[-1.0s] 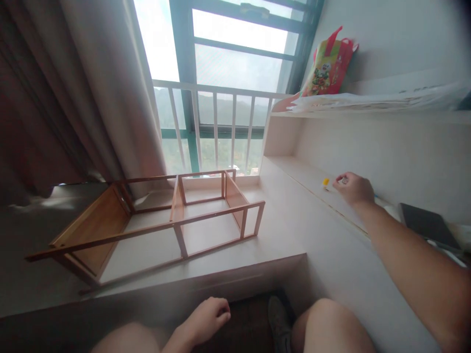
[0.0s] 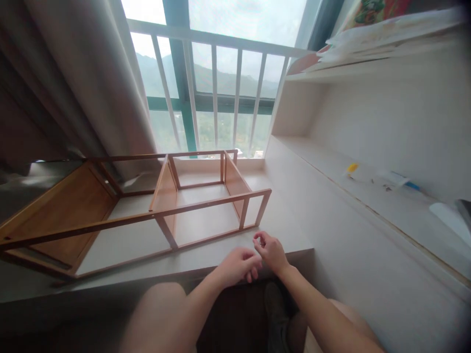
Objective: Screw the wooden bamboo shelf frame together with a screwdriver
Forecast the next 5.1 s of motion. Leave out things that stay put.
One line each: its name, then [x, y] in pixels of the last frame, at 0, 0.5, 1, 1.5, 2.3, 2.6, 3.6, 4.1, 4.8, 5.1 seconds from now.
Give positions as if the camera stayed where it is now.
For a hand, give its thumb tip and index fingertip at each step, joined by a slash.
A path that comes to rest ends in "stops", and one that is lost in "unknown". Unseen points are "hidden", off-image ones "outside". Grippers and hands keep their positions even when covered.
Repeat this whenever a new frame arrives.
wooden bamboo shelf frame: [163, 203] [170, 199] [176, 198] [174, 198] [173, 199] [174, 198] [175, 197] [177, 196] [181, 195] [182, 195]
small metal screw: [255, 240] [248, 228] [248, 228] [245, 230] [246, 229] [247, 227] stops
left hand: [260, 258]/[261, 270] [241, 230]/[240, 228] [241, 229]/[243, 230] [241, 229]/[243, 231] [241, 229]/[243, 230] [241, 229]/[244, 230] [240, 227]/[240, 208] [244, 227]/[241, 205] [249, 224]/[245, 205] [249, 224]/[245, 205]
right hand: [256, 240]/[256, 241] [250, 229]/[249, 230] [251, 231]/[248, 230] [249, 235]/[246, 234] [250, 233]/[247, 231] [250, 231]/[248, 225] stops

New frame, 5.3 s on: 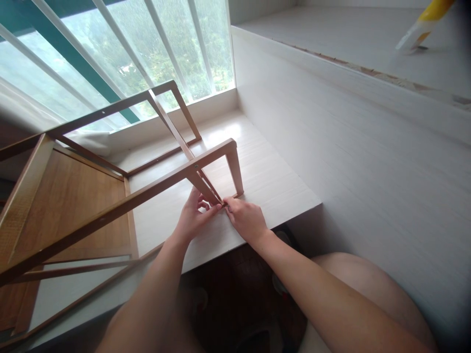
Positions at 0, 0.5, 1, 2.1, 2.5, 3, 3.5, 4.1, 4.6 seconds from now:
wooden bamboo shelf frame: [96, 200] [96, 202] [94, 203] [92, 211] [94, 223] [95, 229] [90, 230] [84, 231] [84, 231]
small metal screwdriver: hidden hidden [232, 211] [236, 220] [249, 252] hidden hidden hidden outside
small metal screw: [224, 202] [224, 203] [224, 207] [227, 216] [239, 245] [242, 261] [241, 262] hidden hidden
left hand: [220, 206]/[208, 180] [217, 209]/[208, 185] [215, 211]/[212, 191] [218, 220]/[216, 202] [224, 254]/[228, 233] [227, 272]/[230, 246] [229, 274]/[230, 248] [211, 296]/[209, 273] outside
right hand: [228, 208]/[223, 202] [228, 209]/[224, 201] [227, 210]/[229, 211] [232, 220]/[233, 219] [242, 251]/[244, 250] [243, 261]/[241, 264] [243, 261]/[239, 265] [249, 293]/[250, 291] outside

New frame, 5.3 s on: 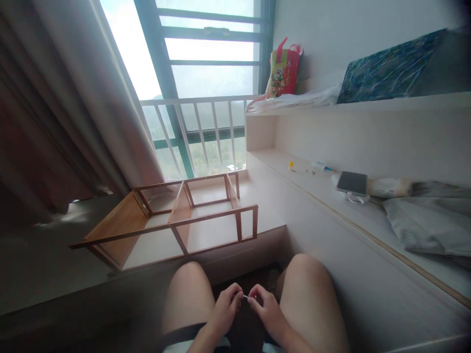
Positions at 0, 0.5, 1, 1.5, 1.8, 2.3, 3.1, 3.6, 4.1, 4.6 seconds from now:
small metal screwdriver: [246, 296] [250, 297] [251, 279] [257, 267] [248, 270] [231, 274] [248, 251] stops
left hand: [243, 293]/[242, 301] [246, 290]/[245, 298] [252, 272]/[249, 281] [256, 260]/[254, 269] [245, 263]/[245, 272] [227, 268]/[228, 276] [236, 243]/[240, 237] stops
right hand: [250, 299]/[252, 303] [251, 300]/[256, 314] [254, 282]/[256, 290] unknown

